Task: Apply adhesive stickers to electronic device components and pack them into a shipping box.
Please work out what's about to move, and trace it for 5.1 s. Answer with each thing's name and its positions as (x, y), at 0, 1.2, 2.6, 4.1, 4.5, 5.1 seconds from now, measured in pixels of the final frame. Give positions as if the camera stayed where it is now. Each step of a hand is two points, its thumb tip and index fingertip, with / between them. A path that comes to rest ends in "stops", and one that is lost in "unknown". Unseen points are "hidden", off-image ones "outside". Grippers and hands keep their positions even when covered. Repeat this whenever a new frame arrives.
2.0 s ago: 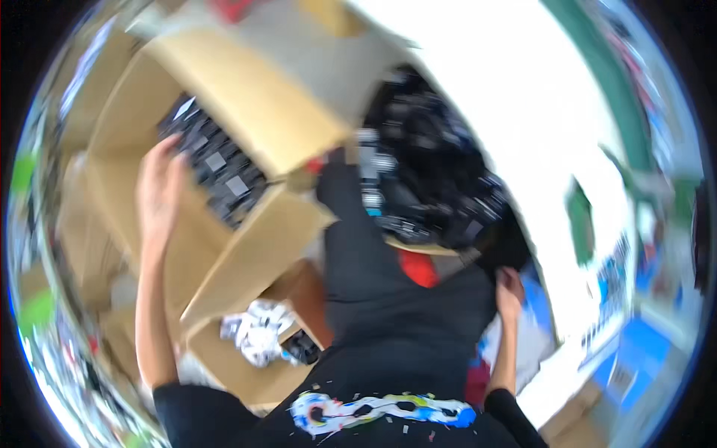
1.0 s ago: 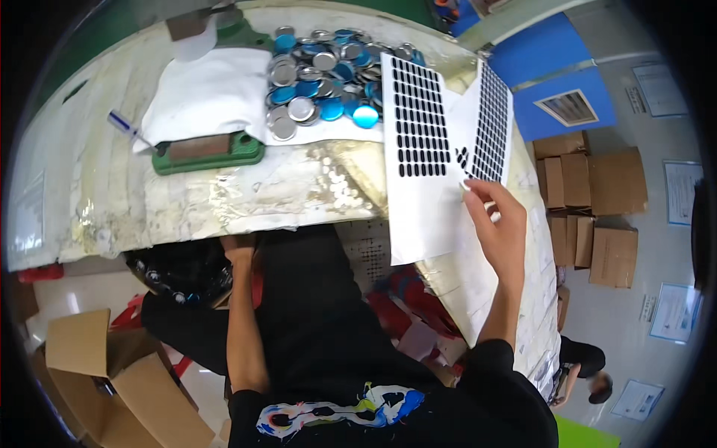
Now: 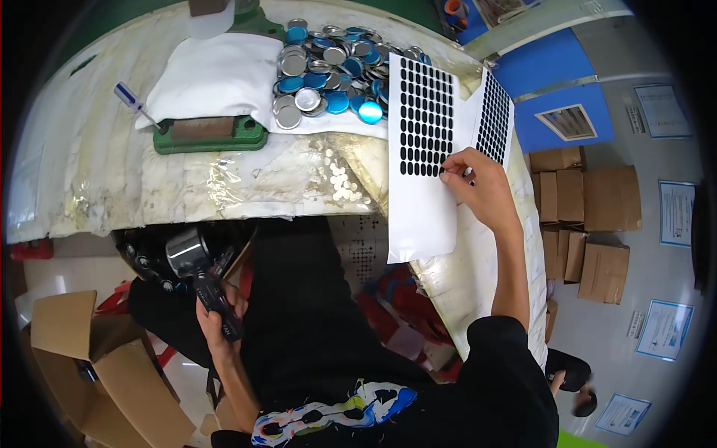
black handheld fan with blue cap: (204, 280) (180, 313) (170, 328) (159, 393) (161, 390) (166, 391)
left hand: (211, 316)/(216, 273) (206, 344)/(181, 295) (177, 343)/(166, 293) (158, 388)/(161, 394) (160, 389)/(162, 394) (173, 395)/(175, 393)
right hand: (449, 177)/(451, 168) (202, 325)/(206, 324) (203, 289)/(197, 268) (213, 248)/(213, 241) (215, 248)/(216, 244) (213, 250)/(216, 248)

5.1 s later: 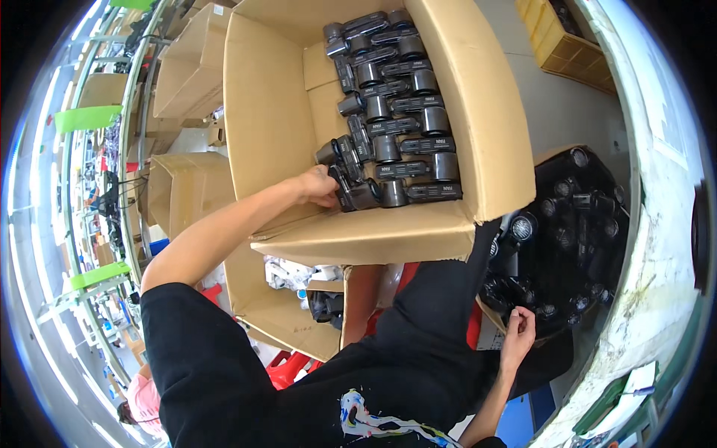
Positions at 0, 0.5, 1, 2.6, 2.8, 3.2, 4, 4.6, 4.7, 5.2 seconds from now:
left hand: (333, 187)/(333, 185) (470, 230)/(440, 232) (478, 310)/(472, 295) (505, 295)/(498, 291) (496, 292)/(490, 285) (491, 289)/(486, 281) (482, 282)/(477, 275) (512, 280)/(509, 274) (519, 259)/(515, 252) (527, 223)/(526, 188)
right hand: (516, 312)/(515, 311) (497, 352)/(501, 356) (469, 410)/(465, 412) (498, 411)/(508, 402) outside outside outside outside outside outside

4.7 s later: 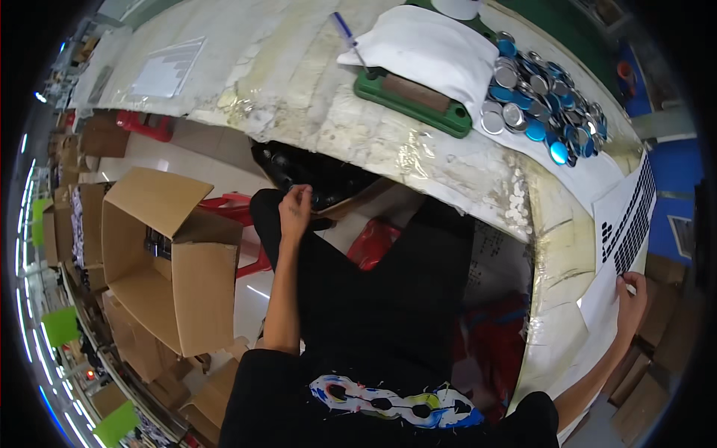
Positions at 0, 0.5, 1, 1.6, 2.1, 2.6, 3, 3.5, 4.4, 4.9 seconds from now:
black handheld fan with blue cap: hidden (286, 161) (283, 165) (354, 237) (348, 242) (344, 244) (343, 244) (343, 245) (241, 261) (154, 303)
left hand: (312, 189)/(311, 190) (305, 169)/(278, 163) (295, 170)/(276, 153) (324, 222)/(349, 205) (299, 232)/(351, 213) (295, 238)/(348, 215) (294, 240)/(347, 215) (292, 238)/(350, 217) (249, 278)/(231, 236) (152, 305)/(138, 299)
right hand: (622, 280)/(625, 277) (638, 310)/(639, 308) (452, 288)/(460, 287) (377, 253)/(377, 252) (372, 262)/(374, 261) (367, 265)/(371, 263) (367, 265)/(373, 263) (367, 264)/(374, 257) (297, 307)/(291, 270) (320, 246)/(319, 236)

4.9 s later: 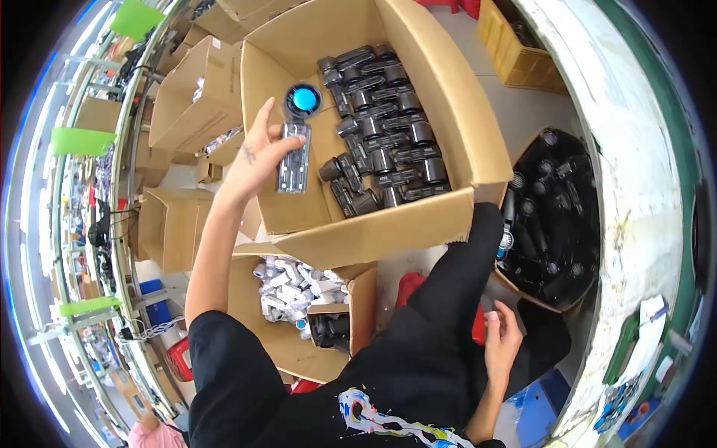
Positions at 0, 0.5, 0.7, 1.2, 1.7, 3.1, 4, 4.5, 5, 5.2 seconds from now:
black handheld fan with blue cap: (338, 188) (338, 188) (338, 188) (338, 188) (338, 188) (338, 188) (336, 183) (341, 196) (322, 188) (322, 188)
black handheld fan with blue cap: (297, 137) (304, 173) (292, 191) (300, 186) (312, 156) (302, 115) (289, 105) (291, 100) (303, 106) (325, 105)
left hand: (298, 140)/(278, 106) (306, 176)/(306, 144) (298, 183)/(299, 167) (305, 177)/(307, 163) (322, 151)/(307, 139) (318, 122)/(303, 107) (313, 108)/(296, 98) (314, 104)/(297, 94) (323, 116)/(307, 103) (301, 107)/(298, 102)
right hand: (494, 314)/(496, 302) (504, 289)/(504, 284) (504, 285)/(503, 280) unknown

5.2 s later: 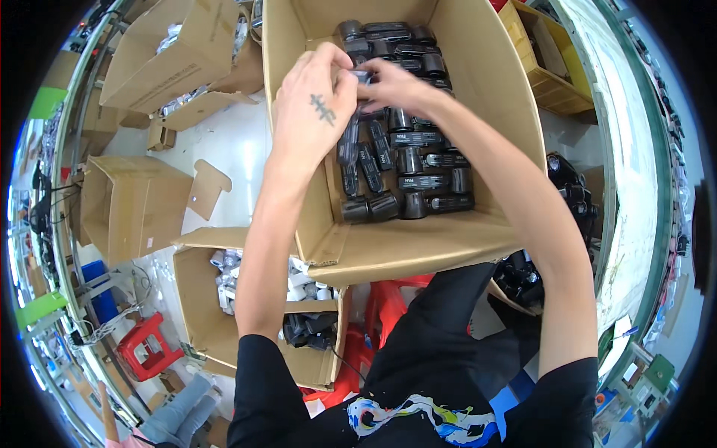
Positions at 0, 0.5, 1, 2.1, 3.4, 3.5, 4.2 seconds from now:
black handheld fan with blue cap: (361, 81) (325, 176) (328, 162) stops
black handheld fan with blue cap: hidden hidden hidden hidden (495, 261) (496, 261) (497, 362)
left hand: (347, 78)/(341, 69) (335, 69)/(335, 63) (326, 67)/(329, 65) (488, 251)/(499, 229) (495, 268)/(498, 248) (496, 269)/(498, 250) (498, 322)/(499, 340)
right hand: (340, 93)/(352, 79) (319, 149)/(322, 124) (423, 106)/(426, 79) outside outside outside (514, 374)/(515, 373)

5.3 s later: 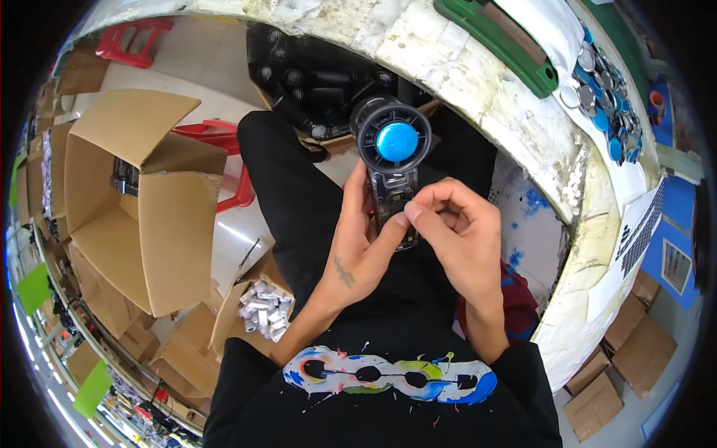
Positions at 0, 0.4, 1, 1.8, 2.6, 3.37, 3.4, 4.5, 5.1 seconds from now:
black handheld fan with blue cap: (392, 168) (393, 168) (391, 170) (351, 178) (138, 212) (163, 205) (162, 203) hidden hidden
left hand: (402, 218)/(372, 154) (404, 217)/(370, 151) (401, 220)/(370, 153) (348, 201)/(356, 167) (140, 204)/(142, 213) (170, 203)/(170, 214) (171, 205)/(168, 214) (387, 103)/(384, 94) (351, 105)/(345, 87)
right hand: (414, 211)/(414, 205) (411, 209)/(412, 204) (407, 210)/(413, 207) (423, 195)/(432, 195) (340, 166)/(348, 168) (357, 155)/(363, 158) (357, 157)/(363, 159) (570, 316)/(559, 313) (619, 274)/(621, 269)

